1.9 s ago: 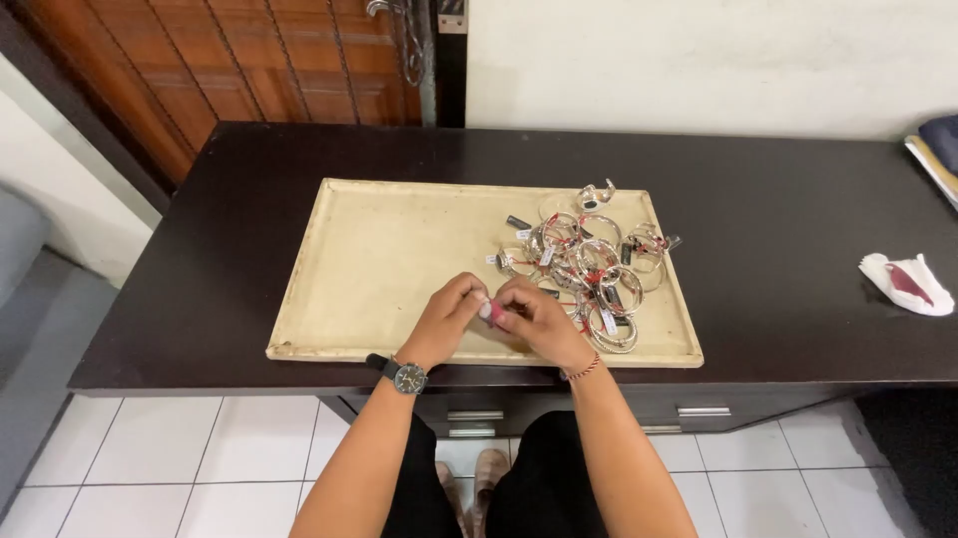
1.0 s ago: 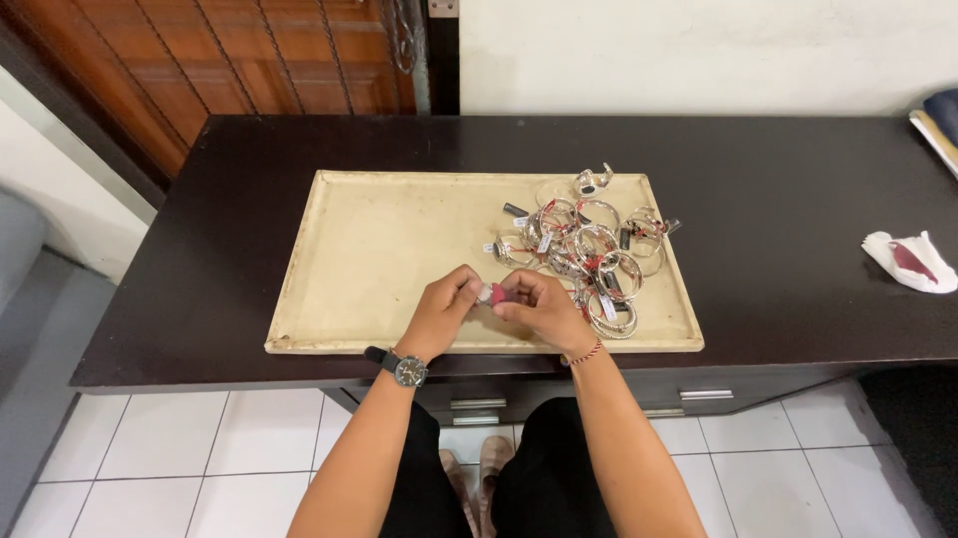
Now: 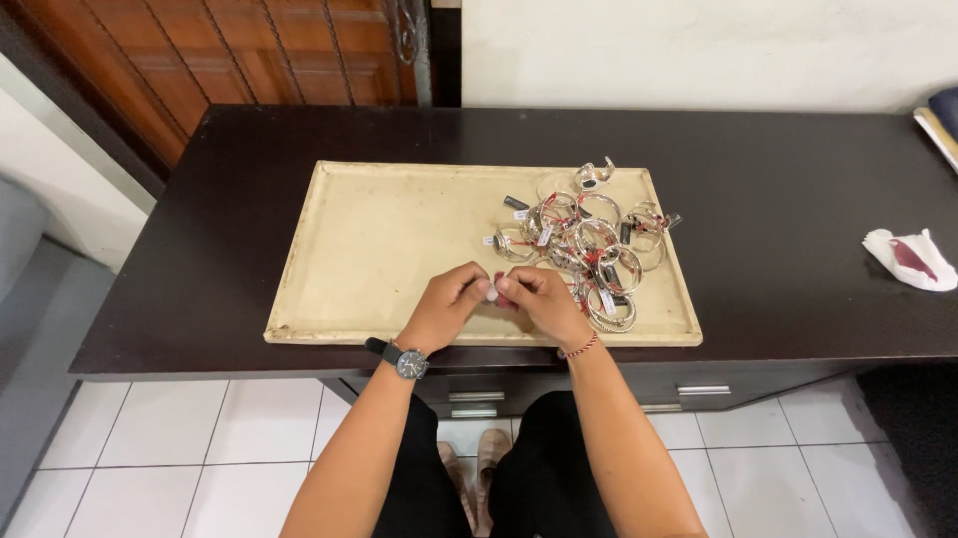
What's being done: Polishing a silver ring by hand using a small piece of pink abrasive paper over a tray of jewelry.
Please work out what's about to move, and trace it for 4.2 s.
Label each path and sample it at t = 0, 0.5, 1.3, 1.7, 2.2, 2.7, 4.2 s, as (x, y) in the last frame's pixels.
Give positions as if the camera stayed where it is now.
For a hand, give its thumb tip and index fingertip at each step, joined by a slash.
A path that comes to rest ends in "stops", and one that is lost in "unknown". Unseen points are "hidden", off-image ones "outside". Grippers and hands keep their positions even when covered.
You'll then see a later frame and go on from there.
left hand: (489, 273)/(491, 292) (473, 268)/(480, 288) (479, 271)/(482, 285) (480, 274)/(482, 290) (473, 271)/(483, 285) (469, 264)/(478, 277) (491, 281)/(495, 286)

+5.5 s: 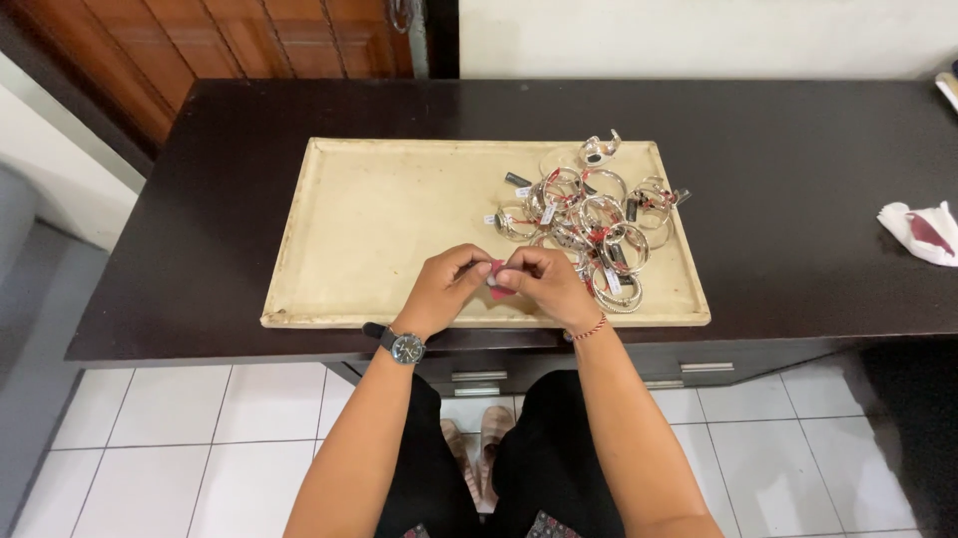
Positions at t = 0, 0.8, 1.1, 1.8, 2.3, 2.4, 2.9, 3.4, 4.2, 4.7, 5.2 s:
silver ring with pale stone: (493, 278) (488, 270) (495, 274) (490, 272) (491, 271) (486, 268) (484, 265) (492, 263) (483, 260) (495, 258) (493, 269)
small pink abrasive paper: (500, 282) (501, 278) (505, 285) (503, 273) (503, 279) (505, 272) (506, 276) (504, 269) (500, 266) (516, 259) (510, 271)
left hand: (491, 256)/(494, 271) (484, 252)/(491, 265) (491, 257)/(494, 268) (489, 254)/(494, 266) (487, 254)/(492, 265) (480, 249)/(487, 262) (492, 259)/(493, 257) (489, 252)/(496, 249) (485, 253)/(485, 249) (484, 250)/(494, 250) (482, 256)/(496, 271)
right hand: (490, 279)/(499, 284) (490, 275)/(501, 280) (500, 263)/(510, 279) (488, 292)/(506, 289) (493, 277)/(510, 287) (489, 285)/(505, 283) (491, 284)/(508, 286) (501, 272)/(505, 272) (498, 268)/(501, 274) (510, 263)/(508, 267) (503, 271)/(509, 285)

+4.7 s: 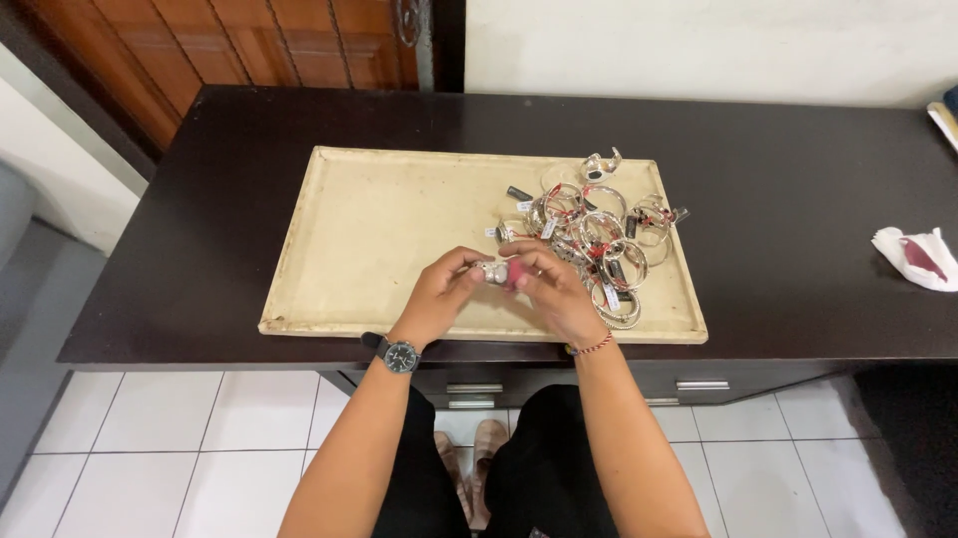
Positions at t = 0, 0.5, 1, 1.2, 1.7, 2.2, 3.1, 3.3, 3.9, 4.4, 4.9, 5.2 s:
small pink abrasive paper: (515, 273) (509, 286) (507, 275) (506, 275) (504, 279) (512, 268) (494, 289) (500, 282) (510, 283) (505, 288) (508, 281) (516, 288)
left hand: (484, 264)/(493, 264) (482, 270)/(495, 285) (496, 275)/(494, 283) (497, 274)/(495, 283) (492, 270)/(492, 279) (490, 258)/(493, 256) (483, 265)/(489, 266) (494, 272)/(495, 272) (482, 267)/(495, 257) (473, 269)/(490, 269) (471, 269)/(489, 269) (484, 276)/(499, 269)
right hand: (509, 278)/(507, 281) (502, 285)/(507, 298) (487, 294)/(495, 279) (493, 290)/(506, 284) (489, 298)/(499, 294) (499, 281)/(505, 287) (494, 287)/(509, 295) (494, 289)/(500, 289) (504, 278)/(512, 286) (498, 282)/(506, 294) (503, 282)/(514, 285) (507, 273)/(516, 288)

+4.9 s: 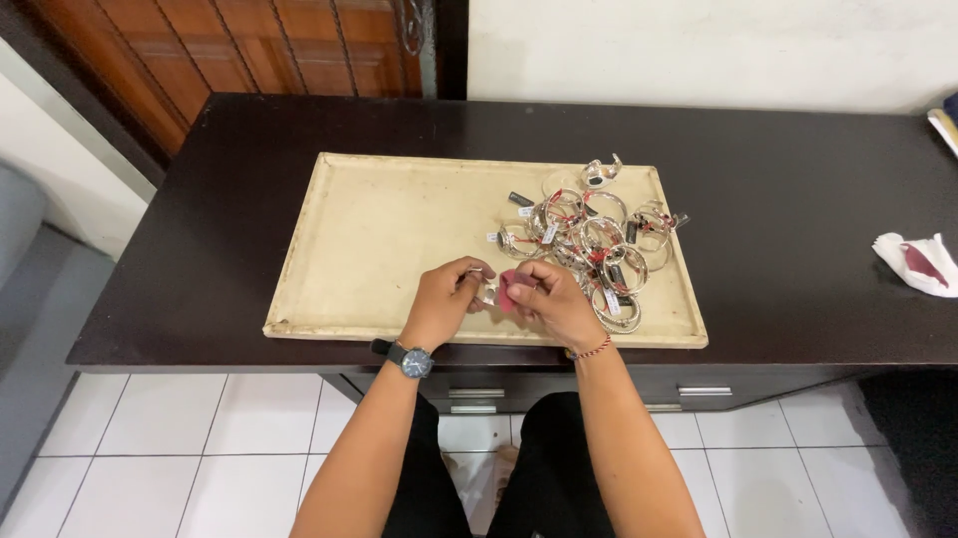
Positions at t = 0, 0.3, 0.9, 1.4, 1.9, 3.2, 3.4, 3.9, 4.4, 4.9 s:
silver ring with pale stone: (486, 290) (494, 294) (488, 292) (501, 284) (505, 279) (493, 289) (475, 284) (491, 278) (493, 287) (496, 287)
small pink abrasive paper: (509, 288) (518, 295) (509, 284) (520, 276) (521, 275) (504, 278) (490, 282) (515, 301) (505, 295) (517, 292)
left hand: (473, 276)/(491, 276) (486, 283)/(501, 276) (482, 279)/(496, 269) (514, 299)/(500, 254) (508, 293)/(509, 287) (495, 277)/(501, 288) (491, 273)/(494, 286) (480, 271)/(491, 280) (491, 276)/(501, 289) (483, 263)/(496, 278)
right hand: (504, 289)/(516, 292) (508, 280)/(517, 294) (511, 281)/(521, 288) (529, 264)/(532, 277) (534, 263)/(533, 277) (518, 285)/(513, 275) (525, 284)/(502, 276) (513, 279)/(513, 289) (501, 282)/(509, 273) (519, 281)/(517, 291)

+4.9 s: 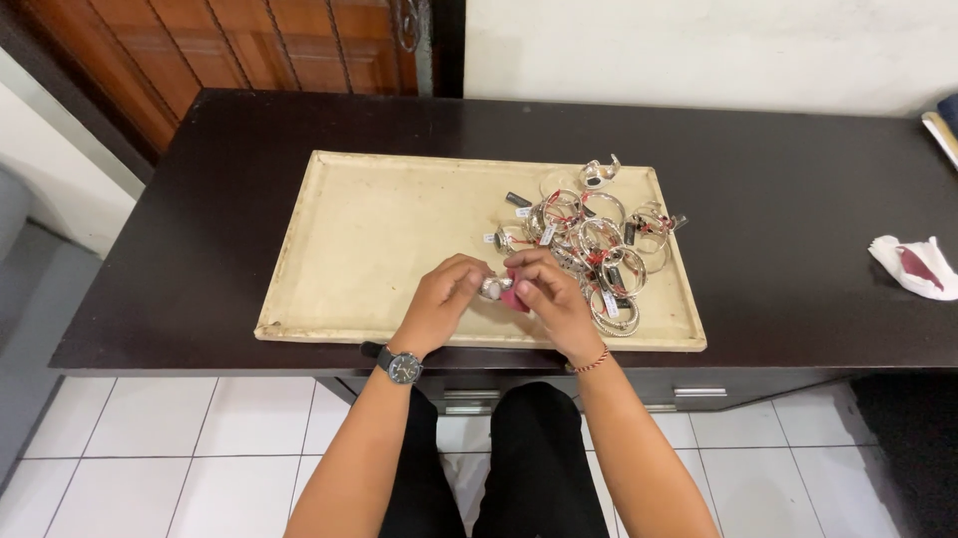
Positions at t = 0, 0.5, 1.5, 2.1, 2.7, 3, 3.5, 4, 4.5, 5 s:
silver ring with pale stone: (493, 288) (486, 290) (489, 284) (489, 286) (489, 281) (489, 271) (491, 273) (495, 271) (490, 269) (494, 276)
left hand: (479, 264)/(492, 279) (474, 265)/(484, 290) (488, 272)/(493, 273) (489, 271)/(495, 273) (486, 268)/(492, 263) (491, 274)/(490, 253) (498, 278)/(496, 255) (497, 277)/(489, 253) (493, 274)/(485, 247) (501, 283)/(496, 257)

